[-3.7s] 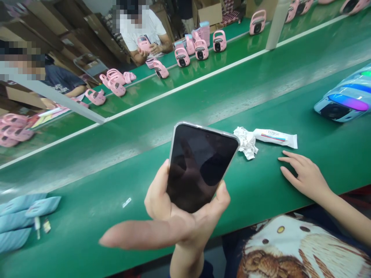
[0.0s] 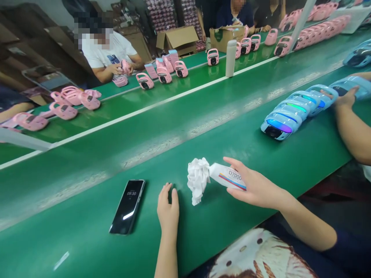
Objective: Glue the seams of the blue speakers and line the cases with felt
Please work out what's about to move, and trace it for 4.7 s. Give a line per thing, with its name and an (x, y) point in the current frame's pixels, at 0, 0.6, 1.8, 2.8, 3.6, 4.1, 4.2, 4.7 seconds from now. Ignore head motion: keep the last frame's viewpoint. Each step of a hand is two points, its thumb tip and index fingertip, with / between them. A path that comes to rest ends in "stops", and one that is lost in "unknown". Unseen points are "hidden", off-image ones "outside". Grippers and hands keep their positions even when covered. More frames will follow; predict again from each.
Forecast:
white glue tube: (228, 177) (241, 200) (228, 223) (243, 237) (261, 193) (289, 172) stops
crumpled white tissue: (198, 178) (205, 189) (208, 195) (212, 194) (200, 182) (191, 172) stops
left hand: (175, 191)/(173, 184) (188, 199)/(189, 192) (193, 215)/(194, 212) (205, 213)/(204, 215) unknown
right hand: (231, 189)/(224, 161) (245, 211)/(235, 183) (233, 240)/(217, 202) (240, 229)/(225, 226) (252, 199)/(243, 191) (293, 168)/(274, 166) stops

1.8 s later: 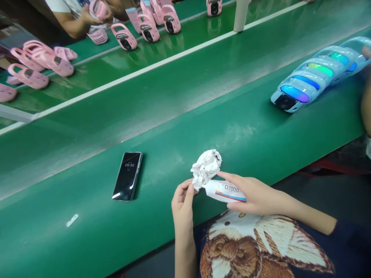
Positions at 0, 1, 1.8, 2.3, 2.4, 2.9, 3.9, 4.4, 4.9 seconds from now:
white glue tube: (226, 192) (240, 203) (267, 165) (302, 144) (304, 143) (304, 142) (305, 147) (302, 151) (282, 160)
crumpled white tissue: (206, 168) (211, 167) (198, 153) (189, 144) stops
light blue speaker with handle: (290, 97) (290, 97) (290, 97) (290, 97) (290, 97) (285, 92) (216, 212) (201, 171) (210, 178)
left hand: (191, 184)/(193, 182) (203, 183)/(202, 185) unknown
right hand: (230, 205)/(216, 174) (240, 197)/(223, 195) (253, 170)/(245, 163) (301, 141)/(279, 140) (303, 140)/(280, 138) (303, 139)/(281, 141) (297, 145)/(285, 142) (298, 148)/(283, 148) (278, 164)/(256, 158)

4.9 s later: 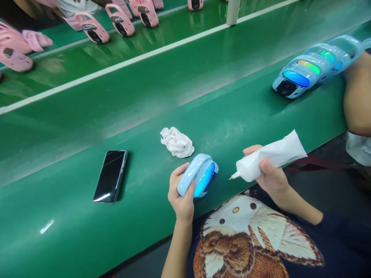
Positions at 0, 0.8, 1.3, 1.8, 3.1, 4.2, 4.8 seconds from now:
white glue tube: (270, 157) (276, 182) (264, 184) (263, 188) (271, 201) (257, 244) (261, 243)
light blue speaker with handle: (199, 176) (192, 186) (192, 187) (191, 189) (190, 187) (205, 173) (205, 173)
left hand: (190, 179)/(193, 175) (168, 177)/(180, 177) (169, 178)/(180, 180) (168, 180)/(179, 181) (166, 177)/(175, 179) (195, 179)/(191, 166) (196, 179)/(192, 165)
right hand: (265, 161)/(244, 155) (239, 179)/(231, 170) (228, 181)/(223, 173) (232, 188)/(226, 178) (240, 199)/(232, 187) (231, 221)/(224, 218) (234, 222)/(226, 216)

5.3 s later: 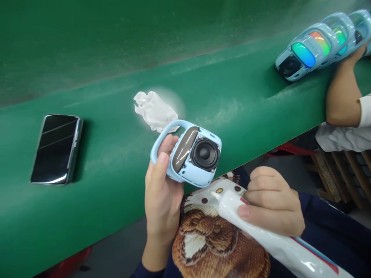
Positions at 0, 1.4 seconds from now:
white glue tube: (275, 236) (276, 150)
light blue speaker with handle: (189, 154) (173, 160)
left hand: (165, 151)/(170, 136) (142, 163)/(147, 148)
right hand: (246, 217)/(237, 211) (269, 149)/(253, 146)

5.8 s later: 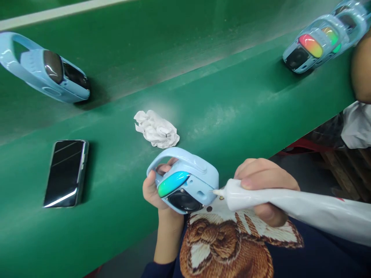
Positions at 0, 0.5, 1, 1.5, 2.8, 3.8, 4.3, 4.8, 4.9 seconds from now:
white glue tube: (296, 205) (294, 220) (291, 236) (267, 256) (292, 263) (289, 257) (293, 193) (294, 164) (295, 158)
light blue speaker with handle: (184, 182) (182, 182) (180, 172) (189, 168) (191, 168) (188, 170) (131, 148) (116, 55) (114, 57)
left hand: (146, 170)/(167, 171) (146, 169)/(163, 170) (152, 172)/(163, 162) (179, 187)/(178, 167) (165, 176)/(173, 154) (156, 176)/(168, 156) (111, 149)/(109, 133) (112, 34)/(102, 28) (113, 39)/(95, 30)
right hand: (253, 215)/(241, 191) (255, 225)/(236, 201) (257, 233)/(252, 219) (235, 260)/(230, 234) (271, 267)/(247, 235) (263, 255)/(250, 236) unknown

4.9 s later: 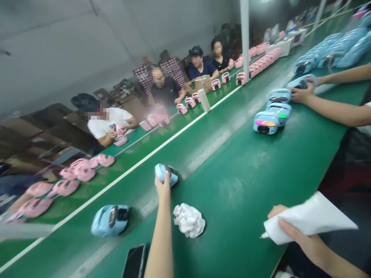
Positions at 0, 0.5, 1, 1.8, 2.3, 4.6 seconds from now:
white glue tube: (307, 219) (284, 117) (269, 142) (280, 237) outside outside
light blue speaker with handle: (266, 123) (261, 122) (247, 160) outside outside outside
right hand: (279, 221)/(272, 215) (269, 110)/(262, 113) (256, 142)/(253, 146) (288, 252)/(251, 245) outside/(239, 269) outside

